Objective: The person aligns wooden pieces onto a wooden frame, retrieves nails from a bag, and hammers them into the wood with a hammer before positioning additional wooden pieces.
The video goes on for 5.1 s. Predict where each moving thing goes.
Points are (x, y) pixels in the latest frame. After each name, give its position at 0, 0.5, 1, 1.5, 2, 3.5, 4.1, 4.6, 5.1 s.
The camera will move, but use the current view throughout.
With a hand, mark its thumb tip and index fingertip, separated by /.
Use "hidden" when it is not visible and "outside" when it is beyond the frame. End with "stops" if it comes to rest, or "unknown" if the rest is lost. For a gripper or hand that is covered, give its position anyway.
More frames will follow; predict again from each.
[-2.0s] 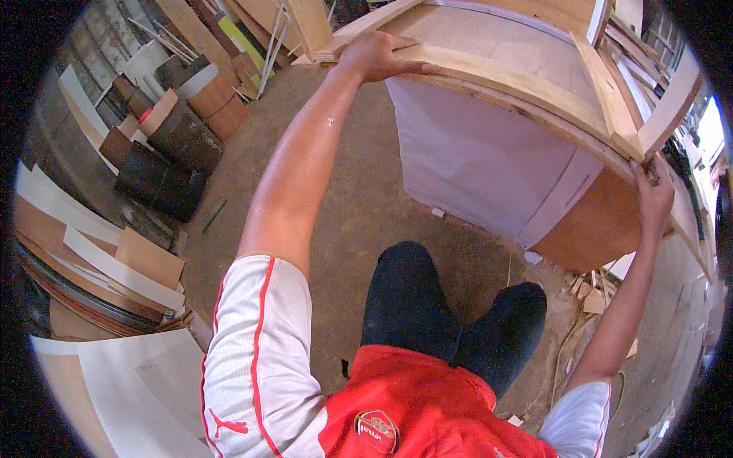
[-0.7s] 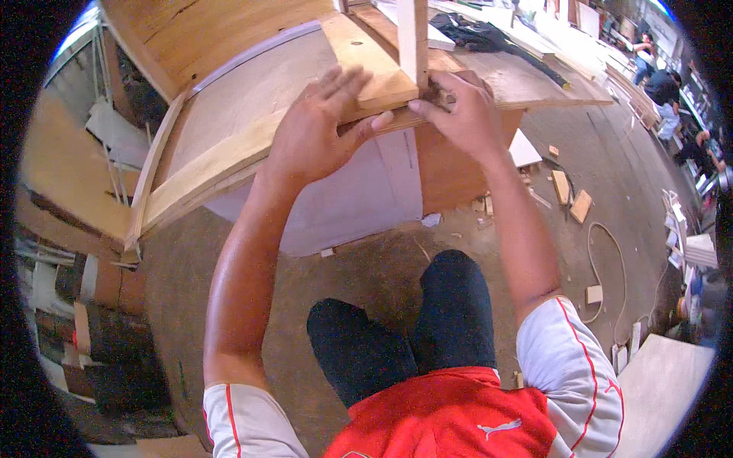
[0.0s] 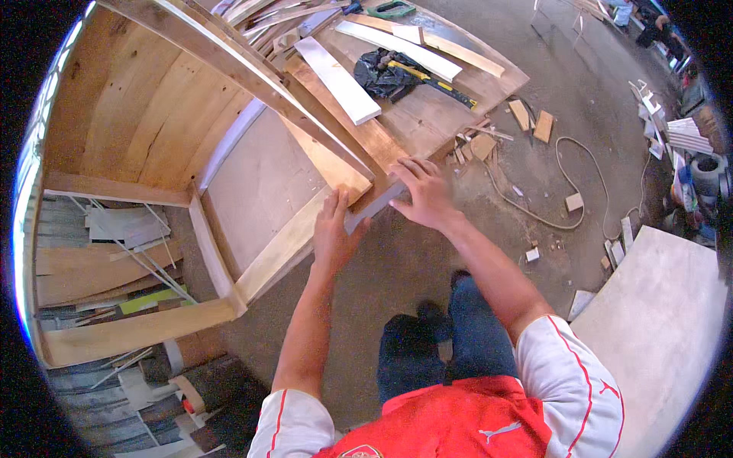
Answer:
wide lavender-white plank: (338, 78) (338, 78) (338, 78) (338, 78) (347, 73) (339, 69) (363, 99) (396, 168) (419, 249)
left hand: (365, 222)/(345, 192) (355, 237)/(336, 217) (357, 228)/(343, 222) (335, 233)/(328, 240) (329, 233)/(319, 235) (393, 119)/(385, 121) (401, 232)/(395, 236) (419, 207)/(422, 213) (427, 276)/(417, 286)
right hand: (395, 200)/(394, 166) (406, 219)/(412, 189) (392, 169)/(398, 148) (351, 142)/(358, 109) (379, 113)/(376, 121) (394, 126)/(401, 121) (410, 145)/(404, 138) (463, 246)/(449, 222) (468, 321)/(450, 304)

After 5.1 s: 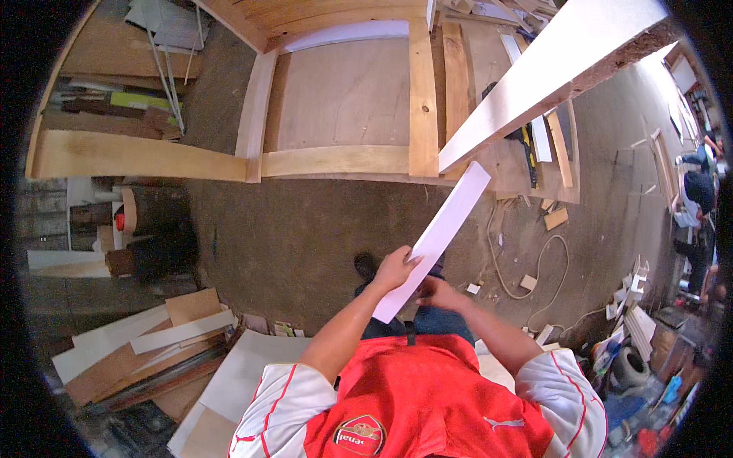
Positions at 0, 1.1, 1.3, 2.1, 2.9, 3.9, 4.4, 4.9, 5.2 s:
wide lavender-white plank: (435, 240) (344, 125) (350, 117) (355, 105) (358, 100) (364, 62) (346, 68) (371, 90) (368, 86)
left hand: (421, 258)/(407, 257) (336, 127)/(333, 136) (343, 118)/(340, 130) (352, 106)/(348, 117) (352, 101)/(347, 110) (354, 83)/(355, 88) (341, 86)/(343, 93) (364, 121)/(350, 121) (339, 140)/(376, 121)
right hand: (417, 303)/(413, 282) (366, 185)/(365, 147) (369, 183)/(369, 146) (369, 185)/(371, 152) (368, 184)/(371, 158) (371, 180)/(371, 158) (370, 181)/(371, 158) (369, 187)/(370, 158) (366, 177)/(369, 158)

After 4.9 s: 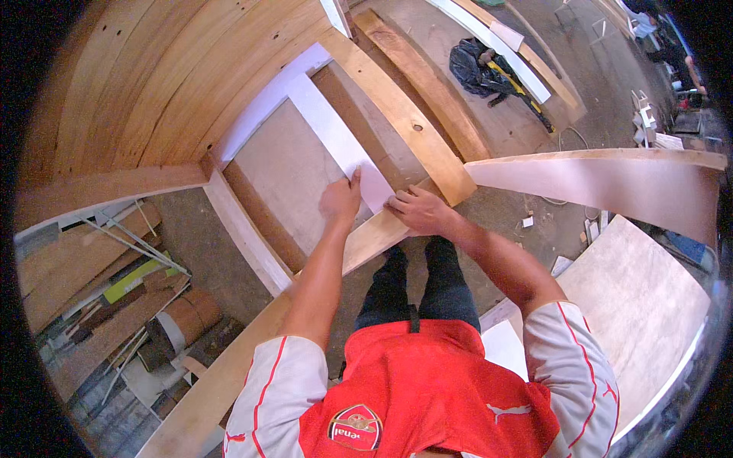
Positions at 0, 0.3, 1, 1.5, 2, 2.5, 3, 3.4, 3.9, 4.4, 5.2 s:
large wooden frame with plank panel: (246, 132) (246, 132) (246, 132) (255, 124) (262, 125) (271, 119) (269, 122) (252, 164) stops
wide lavender-white plank: (339, 140) (336, 141) (333, 156) (351, 143) (358, 148) (373, 148) (376, 145) (380, 148) (380, 148) (389, 151) (386, 138)
narrow white plank: (496, 42) (496, 42) (496, 42) (496, 42) (496, 42) (496, 42) (496, 42) (496, 42) (496, 42) (517, 54) (538, 69)
left hand: (356, 174)/(341, 181) (349, 209)/(369, 168) (364, 205)/(372, 171) (388, 187)/(388, 153) (402, 184)/(404, 147) (385, 184)/(398, 150) (385, 183)/(403, 150) (375, 208)/(352, 185) (321, 313)/(319, 311) (439, 219)/(440, 213) (525, 109)/(509, 109)
right hand: (410, 232)/(392, 207) (401, 227)/(392, 209) (406, 231)/(395, 214) (409, 231)/(395, 212) (403, 225)/(399, 217) (402, 226)/(395, 215) (403, 224)/(389, 209) (410, 235)/(398, 197) (397, 248)/(391, 213) (455, 223)/(459, 212) (528, 80)/(526, 85)

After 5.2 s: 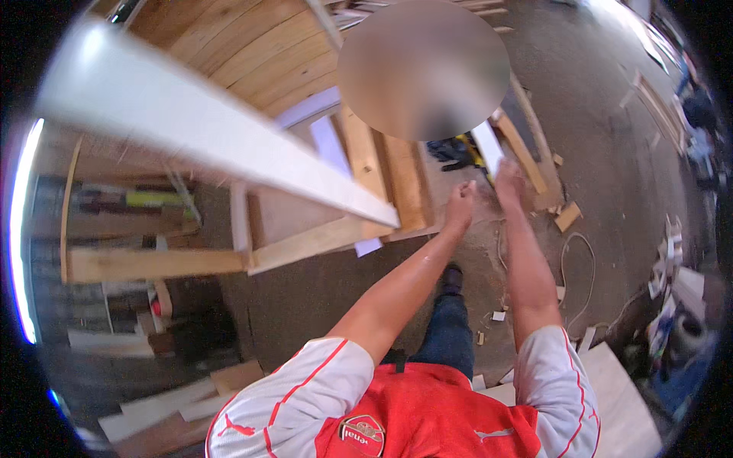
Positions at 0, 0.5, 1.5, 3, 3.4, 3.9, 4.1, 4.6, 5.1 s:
large wooden frame with plank panel: (246, 149) (246, 149) (246, 149) (264, 175) (261, 178) (263, 173) (261, 176) (266, 184) (264, 183)
narrow white plank: (486, 140) (418, 278) (264, 255) (232, 210) (229, 216) (232, 213) (233, 217) stops
left hand: (473, 182)/(467, 182) (441, 299)/(438, 281) (268, 278)/(279, 276) (250, 279)/(264, 274) (251, 284)/(267, 277) (249, 282)/(267, 278) (248, 281)/(266, 278) (247, 276)/(257, 274) (243, 265)/(252, 260)
right hand: (495, 157)/(499, 163) (458, 327)/(455, 321) (287, 258)/(297, 258) (262, 229)/(263, 211) (272, 239)/(270, 218) (268, 244)/(273, 227) (265, 251)/(273, 237) (268, 278)/(261, 250) (270, 272)/(263, 251)

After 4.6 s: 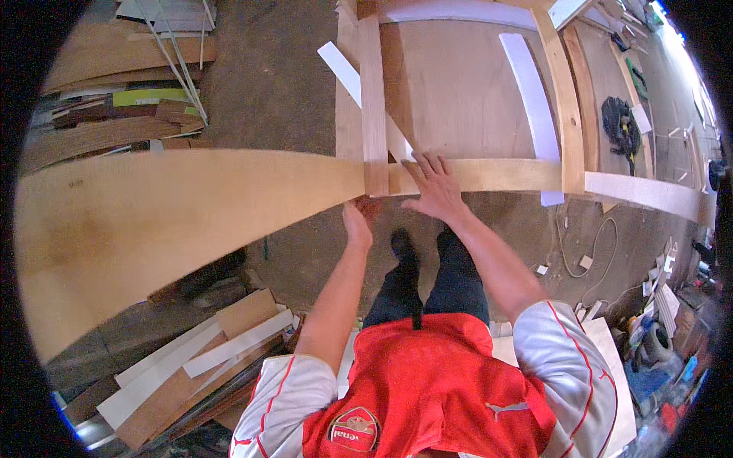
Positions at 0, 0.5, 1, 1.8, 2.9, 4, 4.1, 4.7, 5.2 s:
large wooden frame with plank panel: (435, 74) (434, 72) (431, 72) (437, 70) (473, 65) (457, 70) (456, 72) (461, 69) (461, 66)
left hand: (351, 191)/(362, 188) (349, 173)/(357, 168) (352, 176)/(362, 170) (349, 170)/(362, 163) (482, 219)/(475, 201) (518, 187)/(519, 151) (517, 187)/(519, 150) (436, 188)/(427, 145) (425, 185)/(417, 142)
right hand: (408, 201)/(409, 160) (404, 191)/(402, 161) (404, 185)/(402, 156) (405, 186)/(410, 146) (543, 194)/(561, 192) (573, 178)/(575, 170) stops

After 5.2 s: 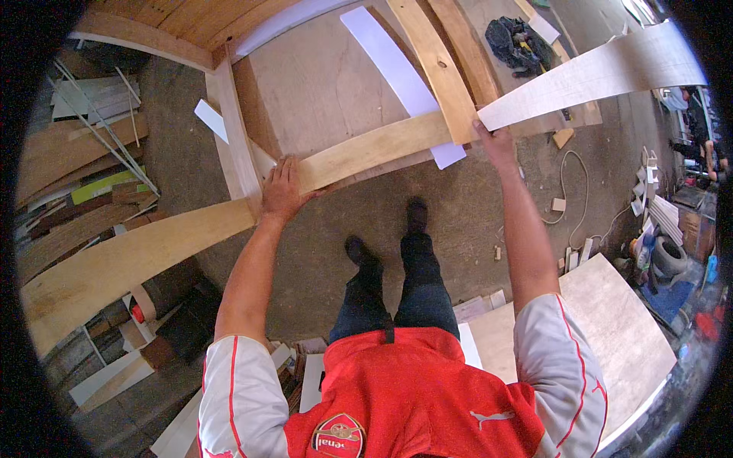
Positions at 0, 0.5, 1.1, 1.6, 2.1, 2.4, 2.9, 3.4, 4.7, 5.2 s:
large wooden frame with plank panel: (304, 69) (304, 64) (309, 57) (304, 65) (298, 63) (298, 69) (301, 65) (296, 56) (295, 48) (295, 48)
left hand: (318, 194)/(294, 158) (313, 193)/(291, 155) (305, 194)/(281, 158) (300, 197)/(277, 165) (301, 198)/(273, 165) (301, 199)/(273, 170) (307, 204)/(280, 186) (313, 188)/(280, 169) (426, 94)/(421, 72) (448, 64)/(443, 47)
right hand: (474, 121)/(478, 112) (462, 131)/(476, 113) (462, 133)/(480, 120) (451, 133)/(482, 118) (453, 134)/(489, 114) (455, 134)/(481, 118) (454, 131)/(478, 116) (455, 134)/(485, 120) (431, 86)/(442, 76) (511, 49)/(515, 48)

